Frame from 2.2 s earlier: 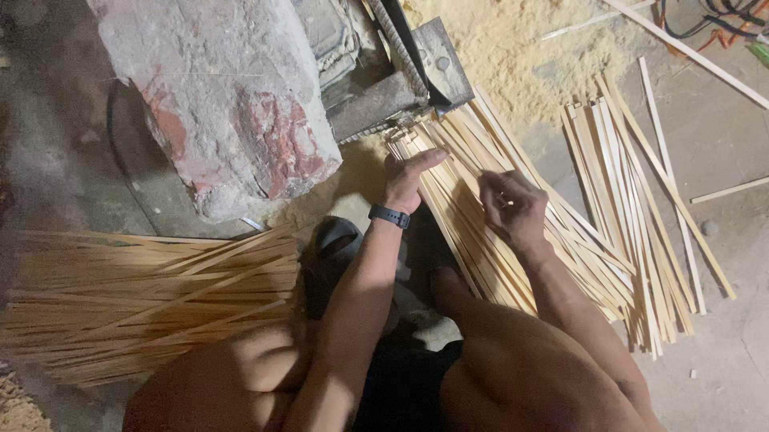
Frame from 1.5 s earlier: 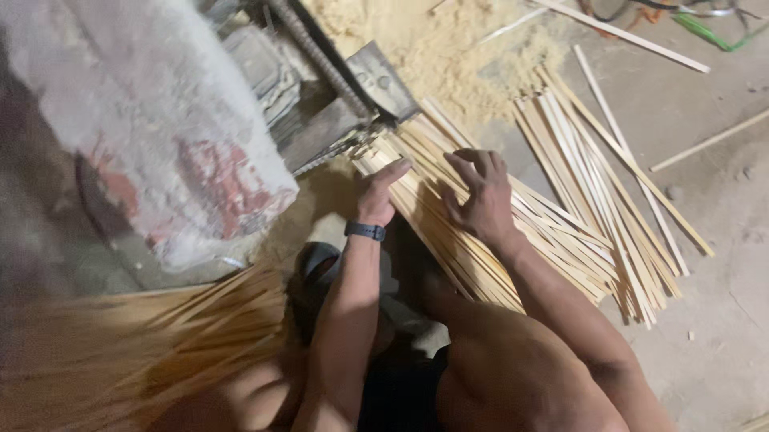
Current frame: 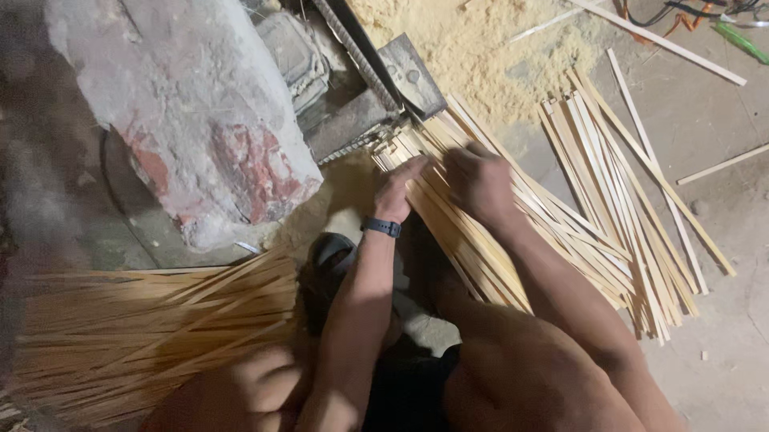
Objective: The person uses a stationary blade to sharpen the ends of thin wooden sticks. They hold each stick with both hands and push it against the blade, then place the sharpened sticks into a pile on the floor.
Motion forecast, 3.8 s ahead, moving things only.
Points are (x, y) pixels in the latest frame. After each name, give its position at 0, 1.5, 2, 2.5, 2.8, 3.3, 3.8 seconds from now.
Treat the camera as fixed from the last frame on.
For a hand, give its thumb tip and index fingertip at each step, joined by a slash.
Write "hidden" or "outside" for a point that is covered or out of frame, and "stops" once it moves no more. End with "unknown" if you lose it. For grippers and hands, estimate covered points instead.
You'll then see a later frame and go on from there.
left hand: (417, 161)/(424, 150) (424, 159)/(433, 151) (426, 158)/(429, 153) (433, 160)/(441, 153) (421, 157)/(428, 152) (437, 159)/(443, 152) (434, 159)/(439, 150)
right hand: (448, 170)/(450, 161) (449, 159)/(452, 159) (441, 149)/(439, 148) (468, 185)/(464, 172) (432, 149)/(434, 139) (456, 171)/(456, 171) (464, 183)/(465, 168)

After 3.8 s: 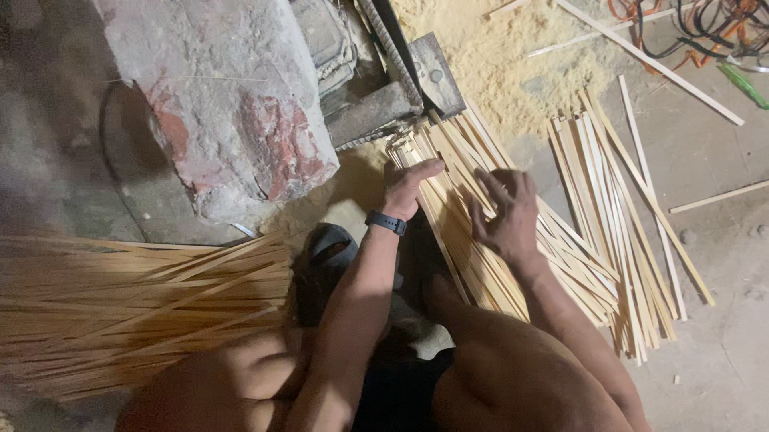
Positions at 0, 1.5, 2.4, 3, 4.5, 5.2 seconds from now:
left hand: (440, 163)/(445, 156) (427, 173)/(430, 164) (436, 163)/(445, 161) (439, 163)/(446, 158) (434, 163)/(436, 158) (426, 157)/(439, 150)
right hand: (471, 190)/(473, 175) (457, 196)/(453, 192) (467, 193)/(465, 181) (476, 190)/(473, 178) (467, 190)/(468, 177) (441, 150)/(445, 150)

